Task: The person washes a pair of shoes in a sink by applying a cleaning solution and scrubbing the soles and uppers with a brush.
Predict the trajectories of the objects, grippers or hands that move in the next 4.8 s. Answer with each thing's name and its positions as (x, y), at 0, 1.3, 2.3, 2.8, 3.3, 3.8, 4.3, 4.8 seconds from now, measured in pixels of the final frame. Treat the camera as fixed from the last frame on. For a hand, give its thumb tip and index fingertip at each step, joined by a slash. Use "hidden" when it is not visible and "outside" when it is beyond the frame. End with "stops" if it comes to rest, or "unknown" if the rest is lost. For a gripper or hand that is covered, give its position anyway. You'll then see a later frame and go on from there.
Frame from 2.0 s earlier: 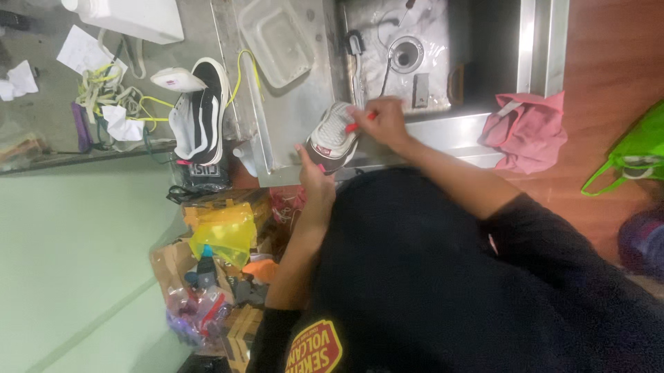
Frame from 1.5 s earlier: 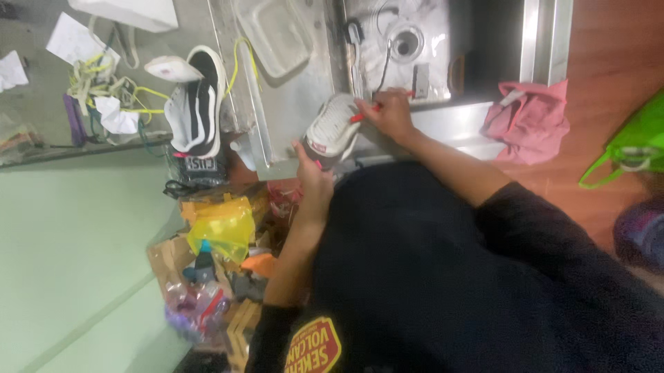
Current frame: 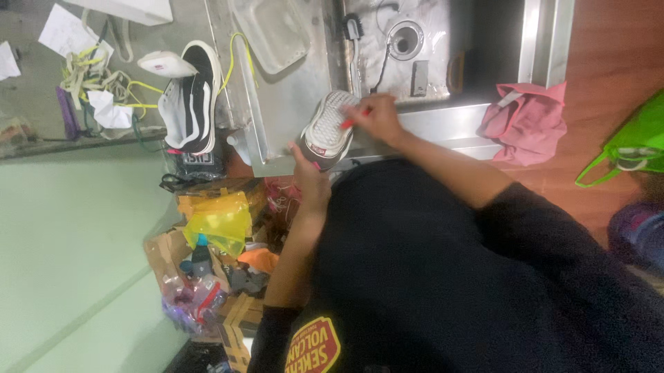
black and white sneaker: (328, 131) (325, 143) (326, 138) (328, 138) (325, 137) (328, 139) (325, 134) (322, 144)
red toothbrush: (363, 114) (354, 124) (356, 120) (374, 103) (352, 126) (386, 103) (354, 122) (389, 92)
left hand: (292, 129)/(308, 139) (297, 136)/(303, 141) (291, 134)/(301, 145) (290, 137)/(301, 146) (284, 132)/(299, 139) (284, 134)/(301, 141) (283, 130)/(301, 134) (289, 149)/(298, 145)
right hand: (343, 112)/(363, 119) (335, 120)/(350, 127) (333, 121)/(349, 127) (346, 111)/(362, 118) (330, 126)/(346, 131) (355, 106)/(369, 114) (334, 128)/(346, 134) (359, 97)/(376, 106)

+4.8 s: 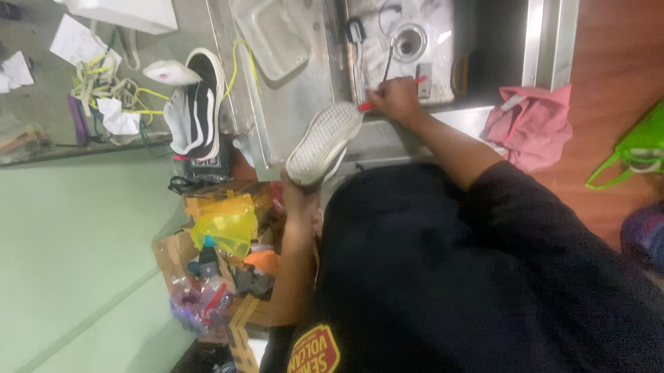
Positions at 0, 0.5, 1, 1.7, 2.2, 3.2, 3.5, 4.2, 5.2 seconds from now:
black and white sneaker: (324, 146) (324, 147) (315, 129) (320, 132) (321, 142) (320, 135) (320, 137) (323, 141) (320, 135)
red toothbrush: (391, 93) (376, 102) (355, 105) (351, 116) (335, 108) (347, 77) (345, 82) (374, 80) (378, 94)
left hand: (291, 152)/(300, 148) (287, 155)/(304, 155) (269, 132)/(285, 132) (281, 132)/(298, 131) (288, 139)/(303, 135) (275, 146)/(290, 136) (279, 143)/(293, 133) (280, 154)/(291, 142) (281, 147)/(291, 140)
right hand: (361, 99)/(379, 107) (352, 98)/(371, 106) (338, 105)/(358, 111) (328, 117)/(347, 122) (310, 108)/(332, 111) (321, 90)/(338, 94) (316, 94)/(332, 99) (339, 78)/(359, 88) (358, 88)/(370, 97)

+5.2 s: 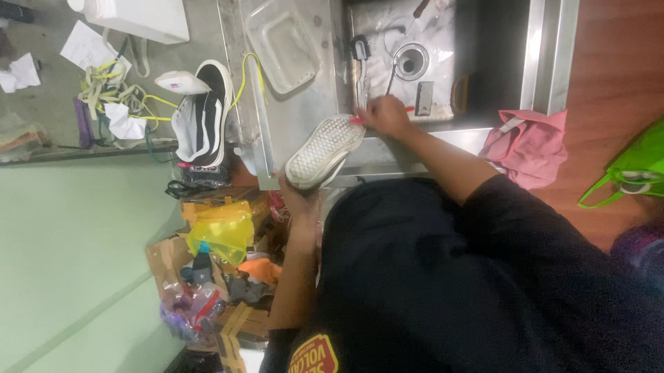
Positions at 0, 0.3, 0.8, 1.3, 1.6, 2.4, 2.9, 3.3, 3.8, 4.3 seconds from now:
black and white sneaker: (324, 152) (323, 154) (323, 154) (323, 160) (326, 161) (321, 164) (328, 160) (322, 167) (329, 160) (328, 156)
red toothbrush: (380, 115) (385, 123) (366, 120) (353, 112) (345, 112) (331, 118) (348, 104) (331, 122) (358, 101) (352, 103)
left hand: (286, 163)/(295, 156) (285, 162)/(294, 154) (283, 159)/(296, 155) (286, 160)/(300, 155) (288, 168)/(300, 160) (286, 164)/(295, 159) (287, 163)/(295, 160) (287, 167)/(295, 168) (284, 171)/(295, 168) (285, 164)/(307, 163)
right hand: (362, 108)/(372, 117) (362, 118)/(375, 130) (342, 118)/(362, 126) (326, 116)/(340, 122) (320, 119)/(333, 124) (309, 127)/(326, 128) (317, 115)/(332, 118) (309, 131)/(324, 132) (325, 111)/(337, 116) (329, 106)/(340, 113)

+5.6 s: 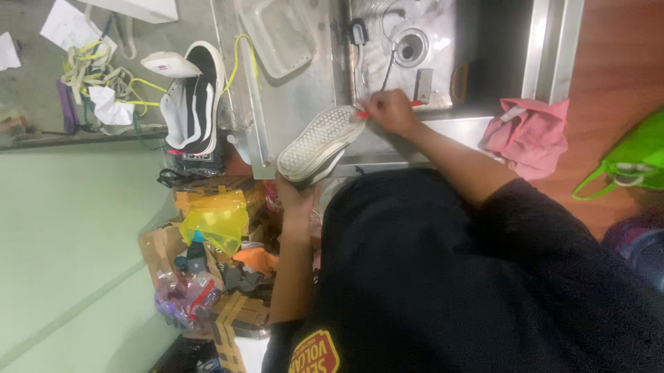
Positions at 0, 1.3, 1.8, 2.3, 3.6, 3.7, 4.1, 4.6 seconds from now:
black and white sneaker: (320, 146) (327, 138) (328, 135) (330, 138) (329, 138) (325, 135) (324, 140) (328, 141)
red toothbrush: (387, 109) (368, 103) (357, 90) (345, 101) (387, 109) (371, 112) (369, 112) (374, 90)
left hand: (281, 148)/(290, 144) (294, 136)/(306, 138) (297, 138)/(307, 137) (294, 145)/(304, 142) (292, 144)/(303, 147) stops
right hand: (364, 101)/(375, 110) (337, 105)/(353, 113) (327, 105)/(345, 110) (313, 113)/(333, 114) (357, 103)/(367, 112) (348, 109)/(359, 116) (343, 114)/(356, 118) (338, 94)/(352, 100)

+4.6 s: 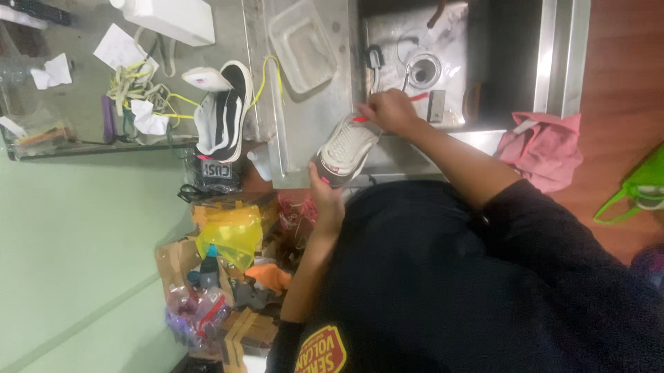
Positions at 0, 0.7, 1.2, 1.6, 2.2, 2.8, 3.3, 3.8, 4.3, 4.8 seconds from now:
black and white sneaker: (347, 150) (345, 149) (345, 150) (345, 151) (344, 154) (341, 153) (345, 151) (376, 93) (423, 36) (426, 27)
red toothbrush: (389, 108) (376, 98) (400, 107) (373, 98) (408, 113) (412, 116) (448, 114) stops
orange water hose: (437, 13) (437, 13) (437, 13) (437, 13) (437, 13) hidden hidden (469, 29) (540, 30) (527, 34)
left hand: (310, 153)/(321, 160) (308, 155)/(316, 161) (307, 150)/(316, 148) (306, 151)/(315, 149) (306, 163)/(315, 157) (331, 175)/(313, 162) (303, 168)/(320, 163) (375, 100)/(378, 105) (443, 63)/(430, 63) (448, 66)/(434, 62)
right hand: (356, 110)/(369, 116) (355, 101)/(363, 106) (371, 102)/(380, 109) (348, 107)/(357, 109) (381, 110)/(388, 112) (386, 113)/(397, 120) (420, 72)/(416, 70) (435, 83)/(435, 85) (481, 96)/(478, 98) (465, 97)/(461, 96)

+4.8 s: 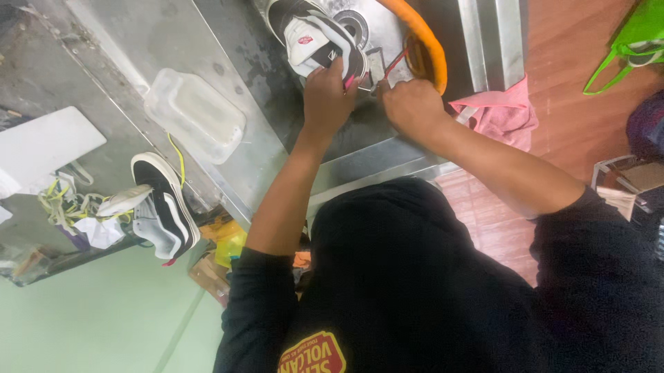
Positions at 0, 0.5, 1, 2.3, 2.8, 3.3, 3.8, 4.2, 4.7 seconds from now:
black and white sneaker: (316, 41) (333, 58) (346, 86) (343, 115) (317, 86) (306, 67) (297, 82) (315, 98) (318, 100)
orange water hose: (430, 44) (448, 38) (449, 40) (443, 39) (429, 53) (417, 59) (431, 49) (431, 58) (422, 59)
left hand: (360, 77)/(343, 79) (357, 115)/(347, 95) (365, 148)/(355, 138) (353, 136)/(334, 113) (316, 80)/(303, 93) (308, 69)/(296, 73) (255, 93)/(273, 86) (265, 105)/(283, 89) (298, 92)/(302, 94)
right hand: (394, 95)/(391, 91) (399, 75)/(395, 69) (402, 81)/(398, 75) (396, 72)/(394, 67) (360, 94)/(372, 92) (376, 110)/(378, 111) (392, 84)/(390, 85) (382, 108)/(383, 111) (359, 100)/(372, 113)

